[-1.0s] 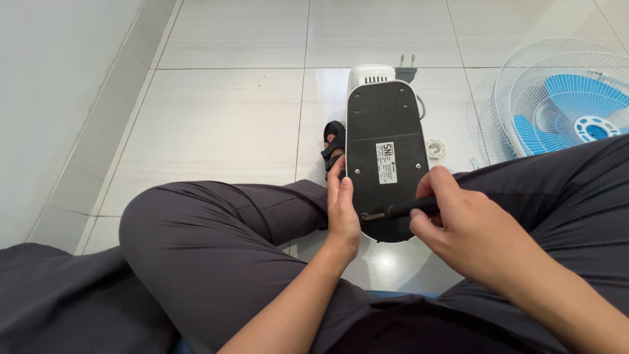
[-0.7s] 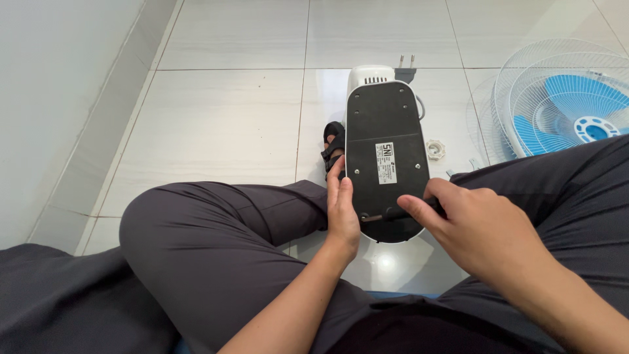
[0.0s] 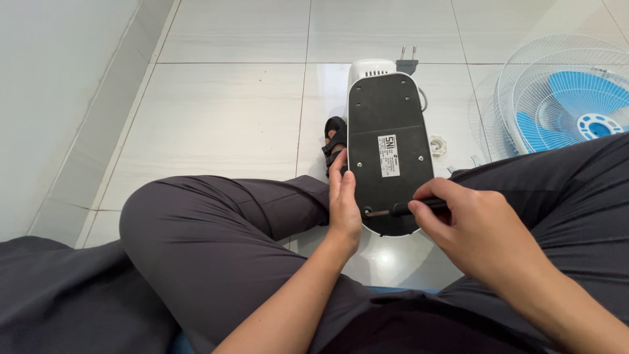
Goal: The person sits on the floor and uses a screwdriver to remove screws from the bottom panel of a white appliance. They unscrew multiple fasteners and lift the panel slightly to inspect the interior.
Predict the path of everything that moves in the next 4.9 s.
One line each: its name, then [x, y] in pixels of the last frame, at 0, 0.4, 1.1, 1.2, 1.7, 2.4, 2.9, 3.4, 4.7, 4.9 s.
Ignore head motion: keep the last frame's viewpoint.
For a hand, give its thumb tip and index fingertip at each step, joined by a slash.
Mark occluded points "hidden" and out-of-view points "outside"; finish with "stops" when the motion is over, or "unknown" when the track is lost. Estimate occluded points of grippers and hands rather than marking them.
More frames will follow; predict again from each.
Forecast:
right hand: [408, 204]/[418, 196] [408, 204]/[419, 197] [414, 203]/[432, 190] [415, 204]/[426, 182] [406, 205]/[420, 189] [408, 202]/[435, 203] [412, 205]/[430, 189] [409, 200]/[428, 200] [411, 203]/[438, 204] [412, 207]/[430, 191]

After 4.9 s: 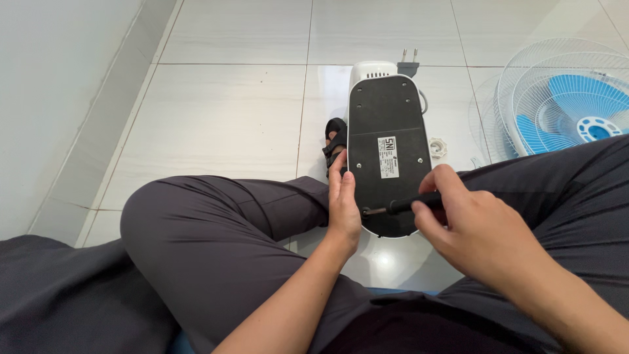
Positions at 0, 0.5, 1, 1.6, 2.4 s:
black-handled screwdriver: [409, 204] [410, 208] [411, 208] [410, 208] [412, 181]
right hand: [411, 207]/[429, 190] [404, 212]/[412, 197] [405, 211]/[413, 196] [404, 212]/[413, 197] [397, 185]/[394, 174]

